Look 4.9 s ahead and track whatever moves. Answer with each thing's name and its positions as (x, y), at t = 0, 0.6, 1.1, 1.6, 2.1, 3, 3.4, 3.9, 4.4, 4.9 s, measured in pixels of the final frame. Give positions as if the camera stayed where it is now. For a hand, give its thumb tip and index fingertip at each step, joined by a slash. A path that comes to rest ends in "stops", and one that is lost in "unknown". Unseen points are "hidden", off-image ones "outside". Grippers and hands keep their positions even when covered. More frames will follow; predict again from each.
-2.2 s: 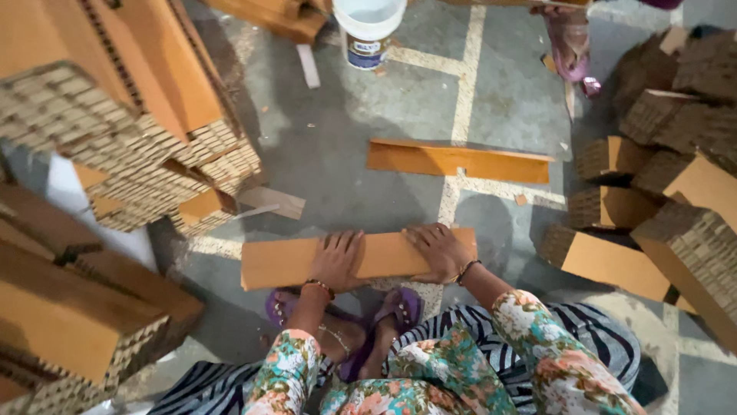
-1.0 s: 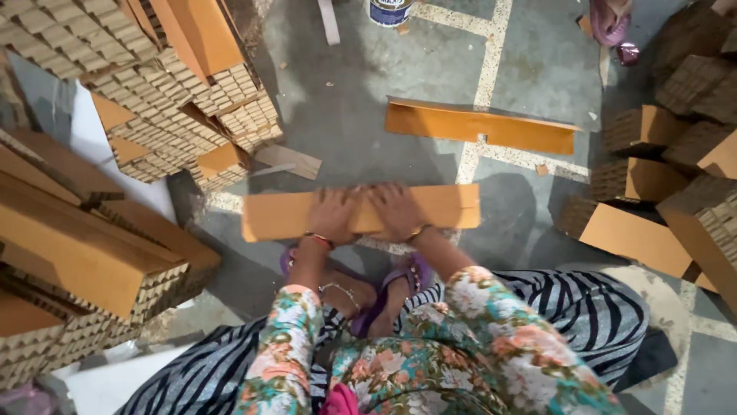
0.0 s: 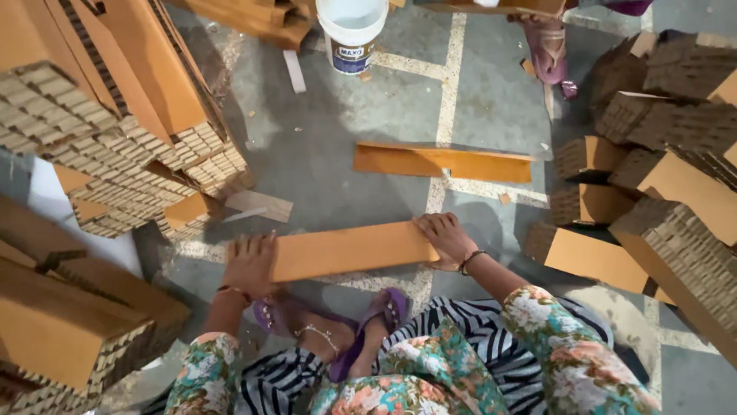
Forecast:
folded orange cardboard strip: (443, 163) (450, 168) (437, 188) (446, 244) (354, 242) (340, 240) (342, 239) (347, 241) (342, 241) (342, 247)
left hand: (281, 289)/(271, 232) (368, 279)/(356, 227) (370, 265)/(342, 216) (400, 277)/(382, 253) (238, 262)/(211, 248) (295, 267)/(273, 256) (322, 289)/(316, 226) (326, 284)/(327, 228) (332, 285)/(324, 234) (249, 266)/(234, 245)
right hand: (422, 268)/(417, 219) (398, 177)/(401, 143) (385, 212)/(388, 180) (393, 266)/(400, 238) (413, 239)/(419, 218) (384, 246)/(392, 223) (385, 233)/(392, 223) (366, 287)/(361, 224) (361, 286)/(363, 231) (442, 223)/(442, 208)

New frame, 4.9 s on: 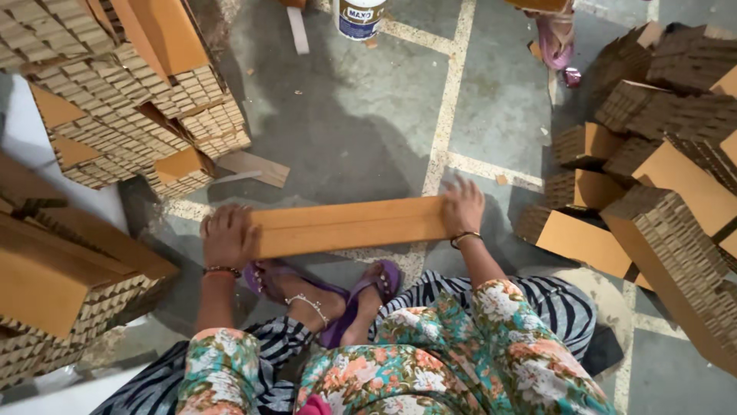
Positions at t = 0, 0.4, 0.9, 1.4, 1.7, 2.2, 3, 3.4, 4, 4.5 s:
long honeycomb cardboard block: (346, 231) (347, 234) (357, 233) (358, 233) (356, 233) (354, 232) (356, 233) (352, 234) (365, 228) (363, 224)
folded orange cardboard strip: (346, 213) (347, 219) (356, 217) (357, 218) (355, 218) (354, 217) (355, 219) (351, 217) (364, 214) (363, 210)
left hand: (253, 228)/(238, 208) (228, 215)/(241, 205) (227, 215)/(241, 204) (226, 218)/(240, 204) (234, 218)/(245, 211) (337, 256)/(322, 207) (380, 235)/(382, 207) (373, 245)/(376, 205) (304, 258)/(299, 208) (299, 247)/(297, 204)
right hand: (443, 198)/(443, 183) (458, 195)/(442, 192) (457, 195)/(444, 194) (460, 195)/(449, 191) (457, 197)/(445, 194) (400, 257)/(403, 198) (391, 253)/(393, 206) (392, 255)/(386, 201) (424, 250)/(431, 198) (427, 235)/(425, 192)

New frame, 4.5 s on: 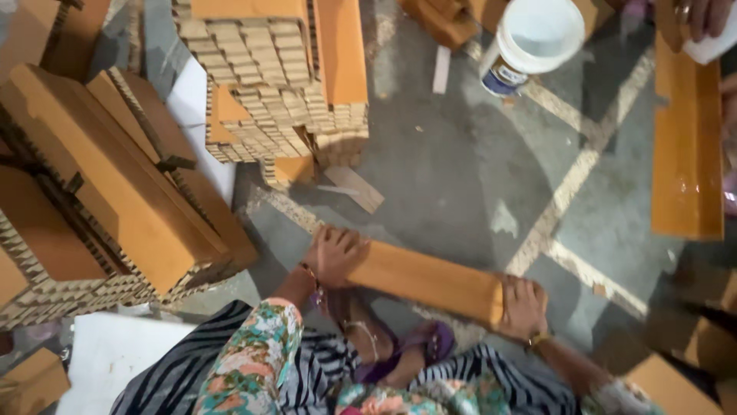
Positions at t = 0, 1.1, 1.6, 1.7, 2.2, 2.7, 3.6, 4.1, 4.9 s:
long honeycomb cardboard block: (426, 282) (421, 281) (428, 289) (426, 285) (418, 283) (418, 283) (423, 282) (417, 282) (415, 267)
folded orange cardboard strip: (430, 266) (425, 263) (432, 273) (430, 269) (422, 266) (422, 266) (427, 265) (421, 267) (418, 252)
left hand: (354, 284)/(366, 240) (428, 290)/(434, 257) (412, 302)/(425, 259) (378, 295)/(382, 252) (335, 284)/(343, 237) (339, 287)/(341, 233) (401, 287)/(413, 255) (388, 297)/(404, 250) (344, 270)/(352, 222)
right hand: (488, 315)/(501, 268) (431, 308)/(446, 256) (442, 324)/(456, 264) (470, 327)/(485, 266) (480, 324)/(501, 277) (483, 328)/(502, 273) (413, 305)/(428, 254) (417, 309)/(434, 256) (474, 308)/(489, 262)

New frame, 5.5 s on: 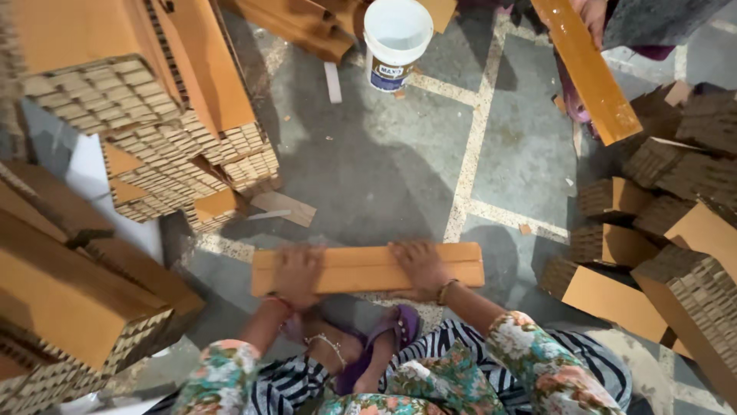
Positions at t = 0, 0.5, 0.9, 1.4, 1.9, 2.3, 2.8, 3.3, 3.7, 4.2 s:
long honeycomb cardboard block: (367, 271) (367, 267) (375, 266) (369, 270) (369, 271) (372, 271) (369, 265) (373, 261) (378, 259) (373, 277)
left hand: (321, 297)/(320, 247) (366, 282)/(363, 244) (377, 287)/(365, 241) (271, 245)/(262, 242) (264, 245)/(261, 245) (257, 249)/(256, 250) (278, 252)/(262, 240) (368, 249)/(361, 238) (374, 243)/(363, 232) (294, 253)/(287, 255)
right hand: (389, 298)/(393, 243) (369, 288)/(373, 240) (372, 277)/(374, 237) (450, 239)/(454, 237) (457, 242)/(460, 243) (474, 237)/(477, 244) (451, 243)/(464, 229) (372, 252)/(377, 237) (375, 248)/(379, 231) (447, 258)/(450, 250)

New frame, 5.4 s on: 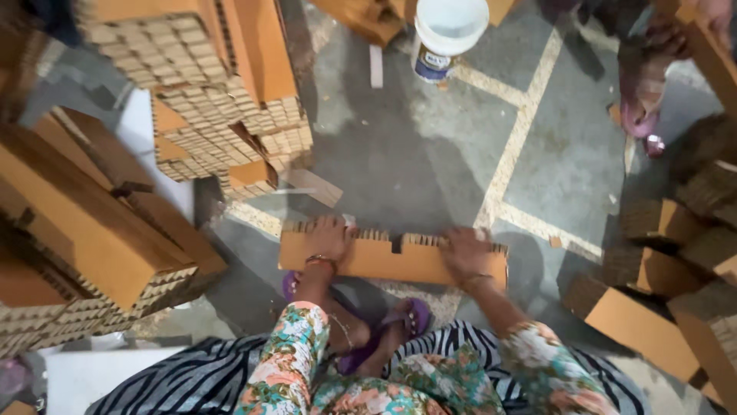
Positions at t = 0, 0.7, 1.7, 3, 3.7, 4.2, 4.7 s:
long honeycomb cardboard block: (394, 257) (403, 232) (395, 242) (401, 240) (399, 247) (399, 241) (401, 239)
left hand: (353, 229)/(343, 224) (402, 210)/(395, 210) (303, 201)/(297, 202) (401, 210)/(393, 215) (331, 210)/(317, 208) (297, 202)/(294, 213) (302, 201)/(291, 199)
right hand: (444, 242)/(446, 236) (401, 211)/(404, 200) (497, 217)/(491, 225) (405, 207)/(411, 200) (480, 223)/(477, 219) (507, 213)/(509, 217) (506, 216)/(509, 214)

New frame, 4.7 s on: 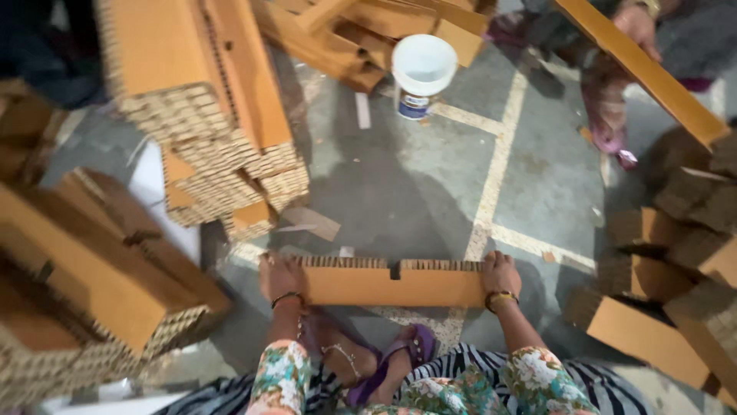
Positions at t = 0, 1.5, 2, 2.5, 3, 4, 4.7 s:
left hand: (294, 254)/(284, 252) (288, 266)/(269, 254) (293, 253)/(288, 258) (329, 266)/(322, 262) (394, 270)/(387, 267) (288, 255)/(287, 262) (294, 253)/(284, 252)
right hand: (490, 254)/(493, 252) (469, 257)/(477, 256) (483, 250)/(486, 256) (454, 264)/(461, 260) (406, 260)/(412, 256) (506, 256)/(506, 263) (493, 252)/(501, 250)

